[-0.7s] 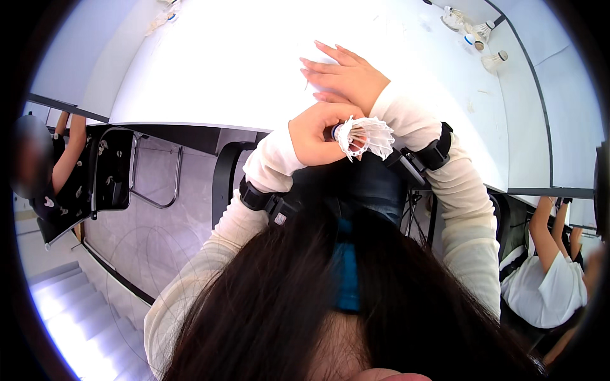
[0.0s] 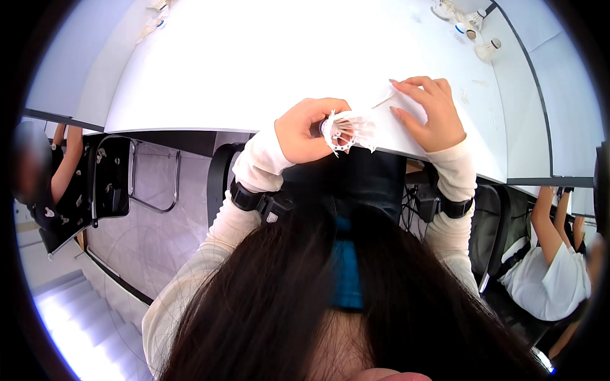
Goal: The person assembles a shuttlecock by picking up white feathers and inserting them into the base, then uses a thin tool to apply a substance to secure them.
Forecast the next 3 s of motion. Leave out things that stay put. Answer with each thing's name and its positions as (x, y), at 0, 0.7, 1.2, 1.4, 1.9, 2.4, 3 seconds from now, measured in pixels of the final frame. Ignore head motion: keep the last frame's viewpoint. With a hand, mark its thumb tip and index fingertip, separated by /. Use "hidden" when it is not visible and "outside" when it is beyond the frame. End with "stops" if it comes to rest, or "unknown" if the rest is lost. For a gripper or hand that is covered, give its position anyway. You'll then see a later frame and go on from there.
white feather shuttlecock: (344, 131) (344, 131) (344, 133) (342, 133) (329, 109) (334, 117) (334, 117)
single white feather: (388, 98) (383, 97) (383, 102) (387, 100) (387, 103) (389, 120) (387, 122)
left hand: (346, 146)/(353, 138) (347, 142)/(354, 130) (345, 145)/(351, 131) (346, 146)/(352, 133) (340, 135)/(352, 111) (361, 135)/(356, 123) (365, 136)/(357, 127)
right hand: (401, 109)/(397, 86) (392, 103)/(389, 92) (390, 108)/(390, 96) (398, 106)/(397, 98) (397, 111)/(395, 101) (388, 125)/(385, 88) (391, 114)/(387, 86)

